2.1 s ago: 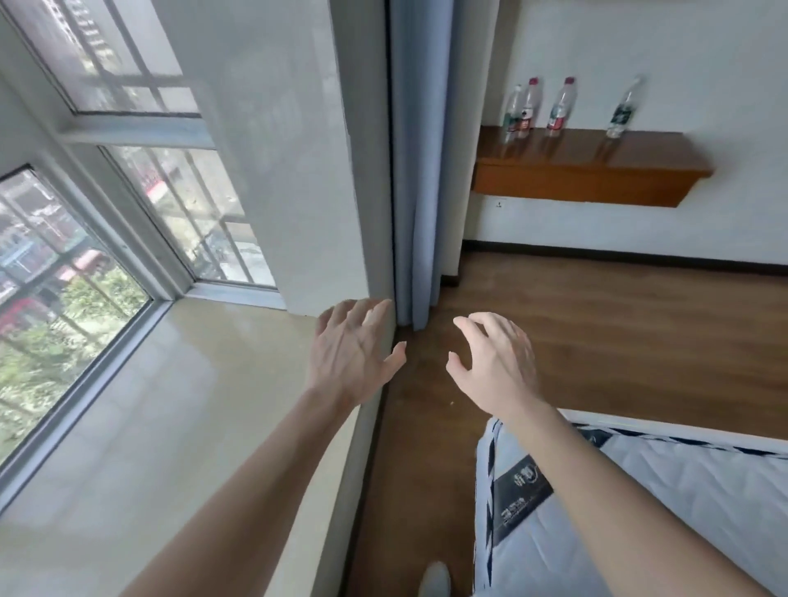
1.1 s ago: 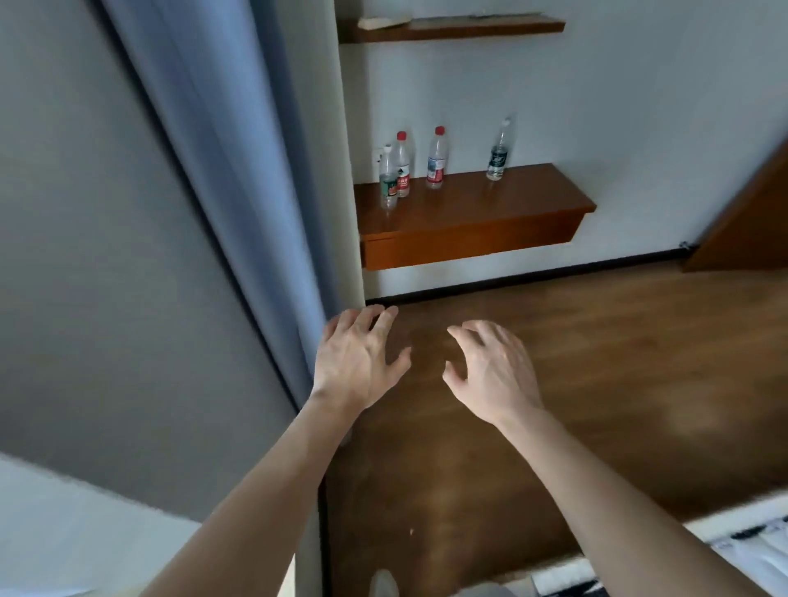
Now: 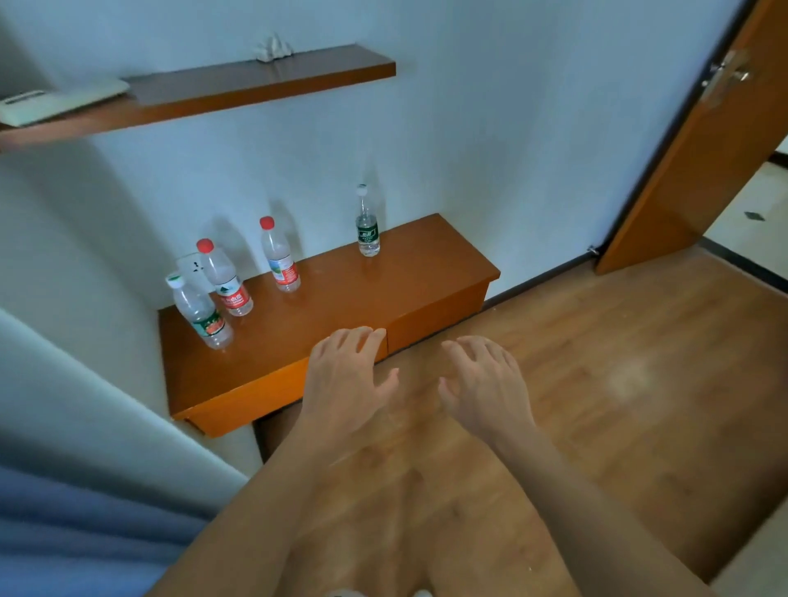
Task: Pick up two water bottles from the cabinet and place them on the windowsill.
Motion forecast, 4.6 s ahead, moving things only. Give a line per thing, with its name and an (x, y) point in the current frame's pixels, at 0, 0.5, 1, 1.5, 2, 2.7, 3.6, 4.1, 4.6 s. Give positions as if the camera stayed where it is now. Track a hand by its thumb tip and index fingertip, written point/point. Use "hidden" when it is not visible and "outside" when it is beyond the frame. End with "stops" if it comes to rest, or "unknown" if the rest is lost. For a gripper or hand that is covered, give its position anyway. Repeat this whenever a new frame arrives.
red-capped water bottle with red label: (280, 257) (280, 257) (280, 257) (280, 257) (276, 254) (292, 228) (253, 246) (307, 391) outside
white-capped water bottle with green label: (367, 224) (367, 224) (367, 224) (367, 224) (364, 223) (350, 201) (278, 213) (269, 332) (277, 596)
left hand: (395, 365)/(379, 331) (382, 273)/(368, 252) (351, 232)/(336, 223) (305, 274)/(280, 272) (295, 250)/(261, 256) (309, 223)/(286, 221) (269, 232)/(233, 234) (303, 365)/(283, 394) outside
right hand: (435, 381)/(445, 349) (412, 281)/(418, 259) (375, 228)/(376, 213) (369, 229)/(378, 213) (354, 236)/(363, 223) (333, 207)/(338, 192) (273, 222)/(258, 211) (284, 354)/(252, 350) outside

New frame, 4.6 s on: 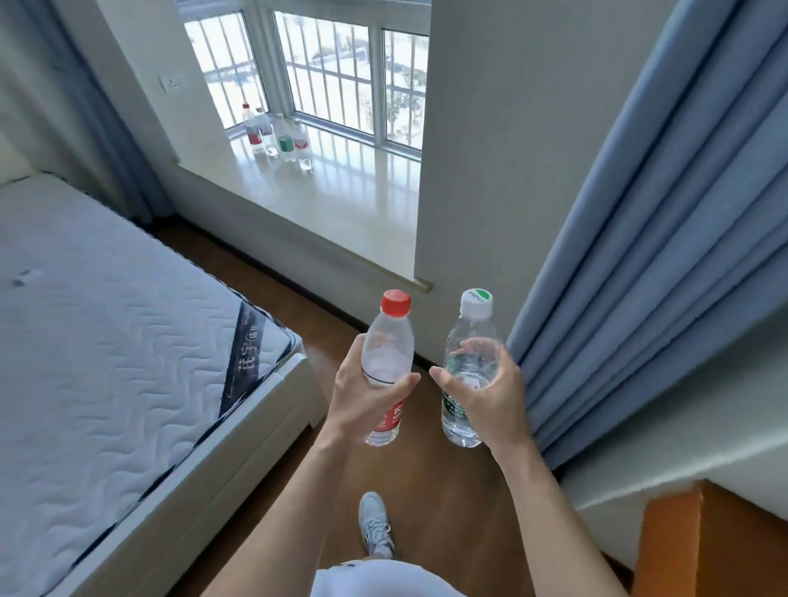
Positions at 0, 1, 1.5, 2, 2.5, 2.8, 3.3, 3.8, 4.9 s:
red-capped water bottle with red label: (387, 367) (273, 192) (248, 134) (198, 122) (129, 98) (111, 95) (117, 67) (163, 66) (230, 122)
white-capped water bottle with green label: (469, 368) (322, 182) (294, 121) (238, 118) (169, 96) (152, 95) (149, 72) (190, 66) (247, 127)
left hand: (419, 378)/(394, 349) (295, 201)/(269, 184) (266, 141)/(240, 131) (217, 131)/(194, 118) (151, 108)/(129, 96) (132, 104)/(110, 93) (136, 79)/(116, 67) (176, 73)/(168, 68) (231, 128)/(233, 126)
right hand: (431, 374)/(461, 353) (302, 191)/(319, 182) (279, 128)/(289, 124) (225, 123)/(233, 122) (155, 101)/(166, 100) (138, 99)/(148, 96) (134, 71)/(149, 73) (179, 69)/(192, 70) (237, 132)/(250, 130)

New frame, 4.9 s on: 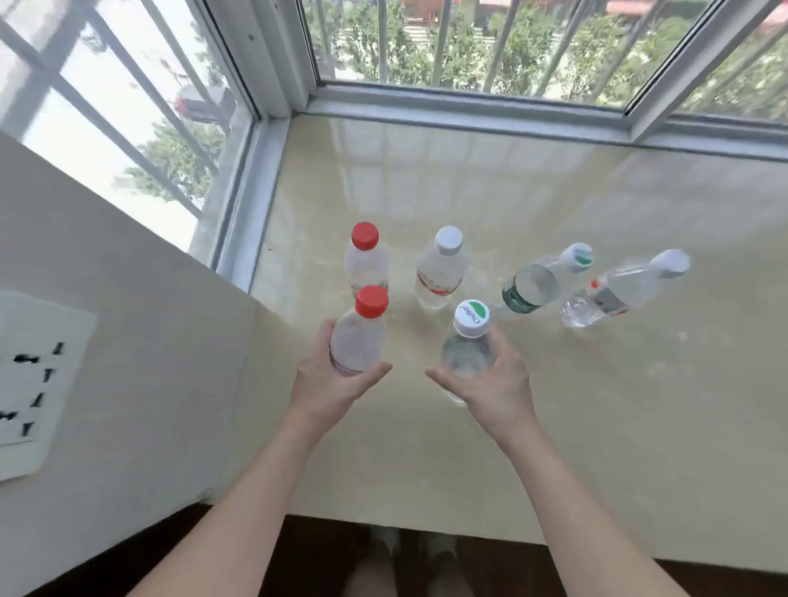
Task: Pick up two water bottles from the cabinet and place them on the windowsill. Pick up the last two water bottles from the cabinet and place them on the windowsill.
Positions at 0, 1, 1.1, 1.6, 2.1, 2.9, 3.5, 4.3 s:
red-capped water bottle with red label: (358, 338) (345, 353) (345, 351) (351, 344) (352, 355) (352, 355) hidden hidden
white-capped water bottle with green label: (468, 348) (438, 357) (440, 355) (440, 354) (439, 360) (439, 360) (439, 360) hidden
left hand: (391, 367)/(358, 336) (374, 371)/(349, 336) (374, 372)/(348, 338) (382, 378)/(351, 338) (303, 391)/(278, 334) unknown
right hand: (425, 374)/(455, 333) (405, 378)/(431, 345) (406, 378)/(432, 346) (405, 379)/(435, 344) (499, 374)/(493, 323) unknown

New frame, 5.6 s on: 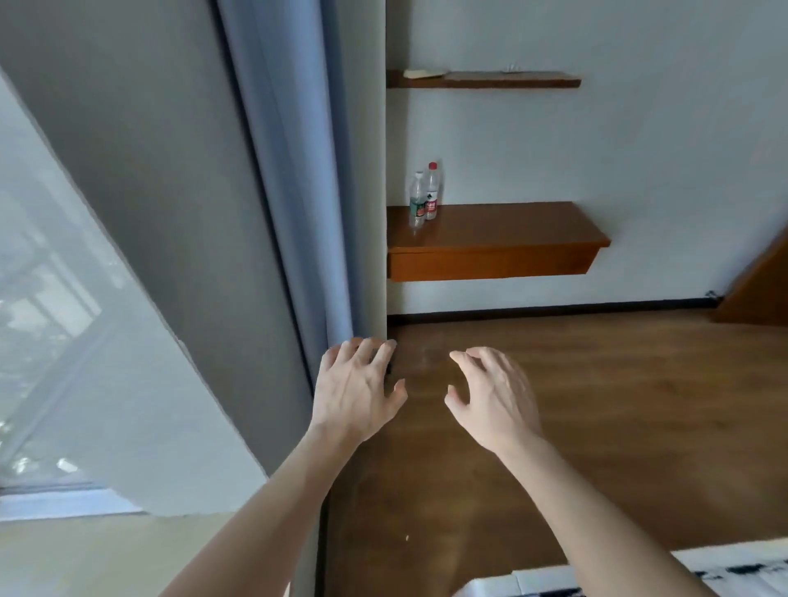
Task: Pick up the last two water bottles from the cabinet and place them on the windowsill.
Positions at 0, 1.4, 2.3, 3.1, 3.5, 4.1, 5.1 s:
white-capped water bottle with green and orange label: (417, 201) (417, 201) (417, 201) (417, 201) (413, 198) (420, 168) (441, 201)
red-capped water bottle with red label: (432, 192) (432, 192) (432, 192) (432, 192) (428, 195) (442, 165) (429, 188)
left hand: (401, 381)/(386, 350) (500, 195)/(492, 182) (470, 178)/(462, 176) (428, 199)/(401, 198) (427, 197)/(407, 196) (432, 160)/(416, 166) (438, 193)/(432, 197)
right hand: (454, 392)/(458, 363) (517, 203)/(523, 192) (475, 178)/(475, 172) (431, 196)/(431, 187) (423, 199)/(426, 191) (436, 163)/(437, 161) (434, 195)/(420, 185)

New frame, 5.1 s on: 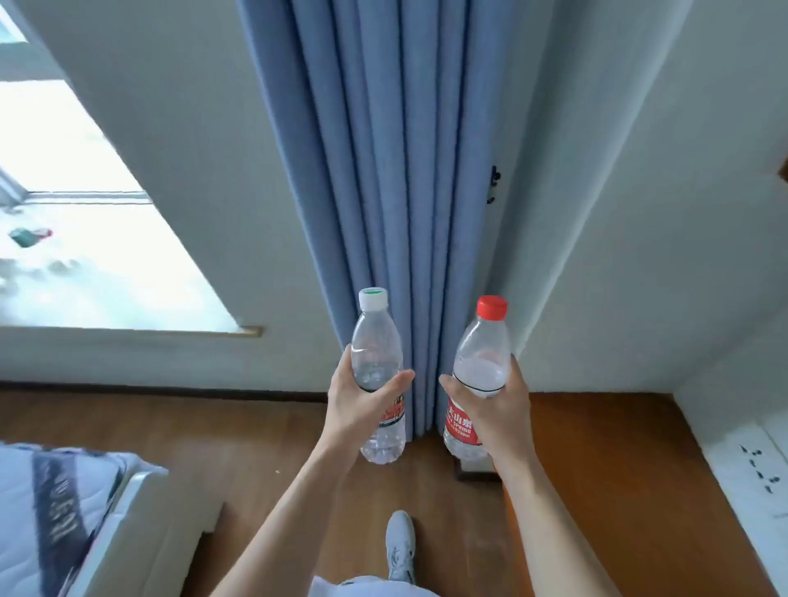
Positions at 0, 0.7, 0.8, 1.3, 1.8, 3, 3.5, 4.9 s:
white-capped water bottle with green and orange label: (378, 375) (36, 466) (4, 450) outside outside outside outside outside
red-capped water bottle with red label: (478, 378) (148, 405) (114, 389) outside outside outside outside outside
left hand: (411, 375)/(387, 357) (81, 440)/(40, 443) (56, 422)/(10, 425) outside outside outside outside outside
right hand: (441, 383)/(473, 352) (130, 436)/(157, 393) (101, 420)/(124, 379) outside/(18, 319) outside outside outside outside

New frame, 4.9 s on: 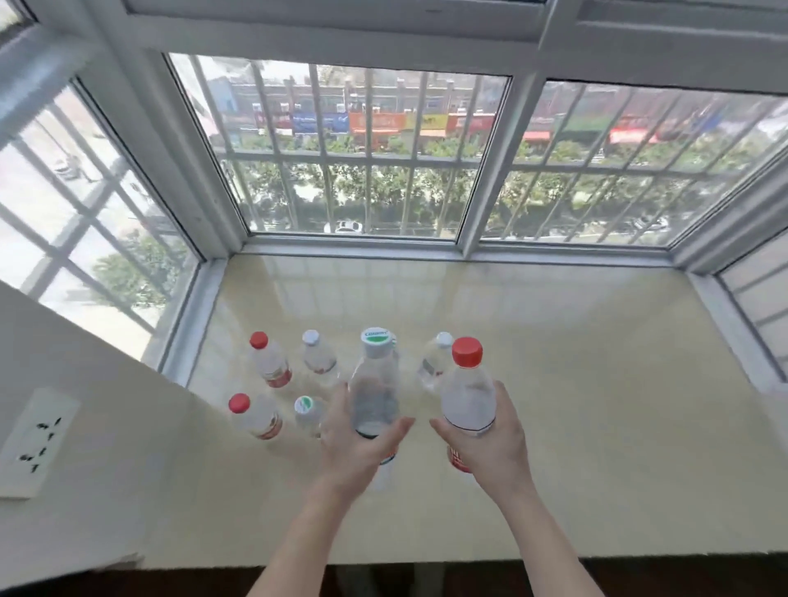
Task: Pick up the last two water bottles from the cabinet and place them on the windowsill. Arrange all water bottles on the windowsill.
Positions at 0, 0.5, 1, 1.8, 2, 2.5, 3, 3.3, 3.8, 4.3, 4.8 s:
white-capped water bottle with green and orange label: (374, 394) (397, 403) (393, 405) (387, 415) stops
red-capped water bottle with red label: (468, 401) (462, 410) (441, 399) (438, 415) stops
left hand: (413, 422)/(378, 392) (417, 430)/(391, 401) (408, 427)/(390, 401) (399, 437)/(381, 412) (396, 440)/(379, 416) (390, 451)/(372, 421) (283, 510)/(262, 484) (261, 456)/(226, 418) (266, 430)/(249, 399) (268, 434)/(251, 400) (231, 450)/(215, 400)
right hand: (431, 429)/(462, 401) (439, 438)/(463, 409) (422, 417)/(445, 397) (421, 438)/(436, 419) (421, 439)/(436, 419) (423, 447)/(438, 423) (362, 514)/(374, 482) (294, 453)/(331, 409) (291, 429)/(317, 407) (289, 432)/(315, 409) (298, 430)/(333, 388)

